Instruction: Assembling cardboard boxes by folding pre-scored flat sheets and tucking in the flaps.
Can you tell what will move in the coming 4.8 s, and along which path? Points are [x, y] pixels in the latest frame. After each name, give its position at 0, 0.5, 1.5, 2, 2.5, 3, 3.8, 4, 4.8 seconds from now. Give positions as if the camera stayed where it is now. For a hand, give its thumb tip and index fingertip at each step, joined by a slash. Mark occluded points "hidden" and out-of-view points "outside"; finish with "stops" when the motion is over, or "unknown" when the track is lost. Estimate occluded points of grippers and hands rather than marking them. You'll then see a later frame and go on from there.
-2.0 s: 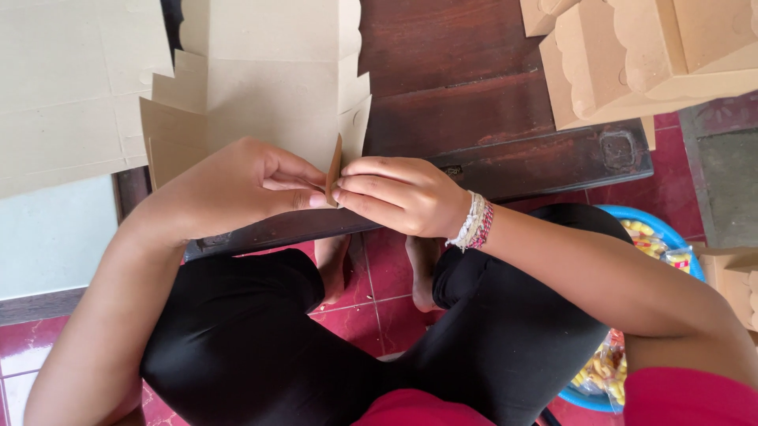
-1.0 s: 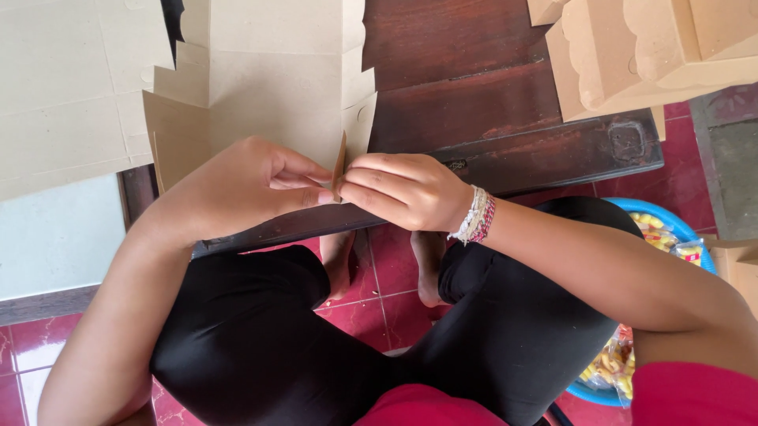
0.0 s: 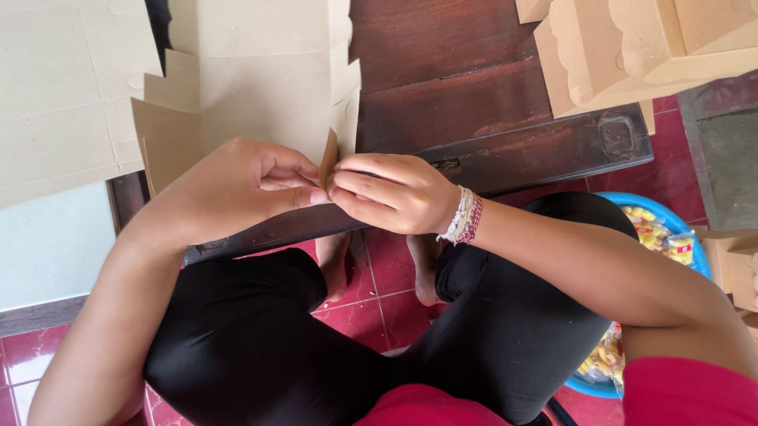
scalloped brown cardboard box blank: [257, 85] [257, 86] [260, 78] [258, 84] [254, 90] [264, 92] [265, 94] [263, 93] [271, 93]
left hand: [319, 199]/[329, 196] [324, 197]/[332, 193] [322, 195]/[331, 195] [320, 187]/[326, 194] [311, 199]/[312, 205] [312, 203]/[316, 214] [316, 203]/[326, 213] [326, 204]/[329, 216] [317, 197]/[313, 213]
right hand: [341, 190]/[334, 194] [343, 195]/[341, 191] [344, 196]/[346, 190] [340, 199]/[344, 194] [327, 195]/[317, 198] [328, 182]/[328, 197] [334, 175]/[339, 199] [327, 186]/[335, 199] [326, 195]/[335, 204]

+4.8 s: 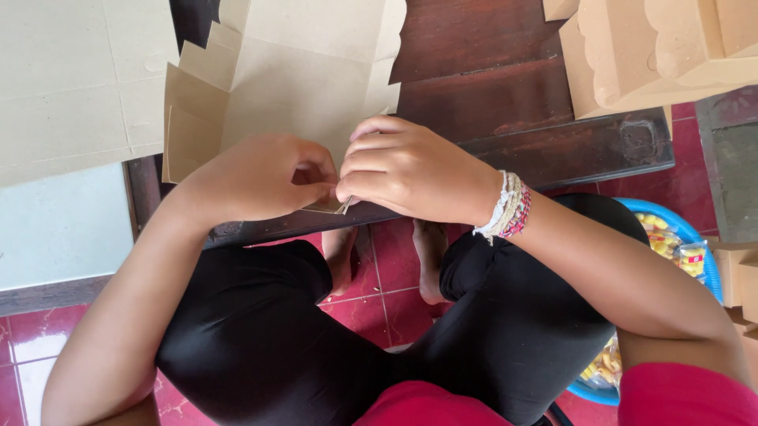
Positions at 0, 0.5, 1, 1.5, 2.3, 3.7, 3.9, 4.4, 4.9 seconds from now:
scalloped brown cardboard box blank: [291, 80] [294, 77] [295, 78] [298, 71] [332, 67] [372, 98] [373, 96] [374, 76] [389, 61]
left hand: [331, 188]/[326, 204] [310, 144]/[309, 164] [305, 150]/[315, 168] [288, 144]/[301, 160] [326, 232]/[319, 202] [298, 227]/[296, 210] [295, 206]/[304, 213] [243, 183]/[279, 177] [260, 157]/[292, 138]
right hand: [341, 187]/[349, 196] [344, 185]/[352, 197] [343, 193]/[354, 197] [345, 205]/[342, 198] [317, 219]/[357, 203] [320, 190]/[319, 202] [315, 183]/[308, 192] [426, 197]/[399, 148] [418, 106]/[417, 117]

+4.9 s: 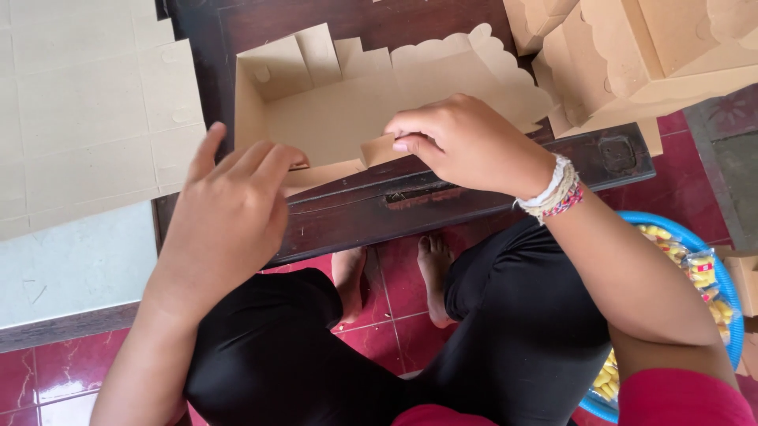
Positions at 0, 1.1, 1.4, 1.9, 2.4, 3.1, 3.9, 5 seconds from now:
scalloped brown cardboard box blank: [373, 102] [363, 108] [351, 102] [338, 104] [317, 108] [313, 116] [304, 121] [289, 131]
left hand: [266, 188]/[293, 170] [339, 185]/[330, 196] [341, 195]/[337, 193] [358, 182]/[345, 198] [343, 182]/[350, 183] [350, 188]/[351, 184] [346, 186]/[339, 206] [329, 197]/[322, 198]
right hand: [402, 137]/[402, 146] [369, 167]/[384, 194] [368, 162]/[344, 183] [367, 205]/[380, 224] [368, 206]/[362, 206] [361, 209]/[369, 215] [357, 210]/[367, 217] [359, 210]/[362, 221]

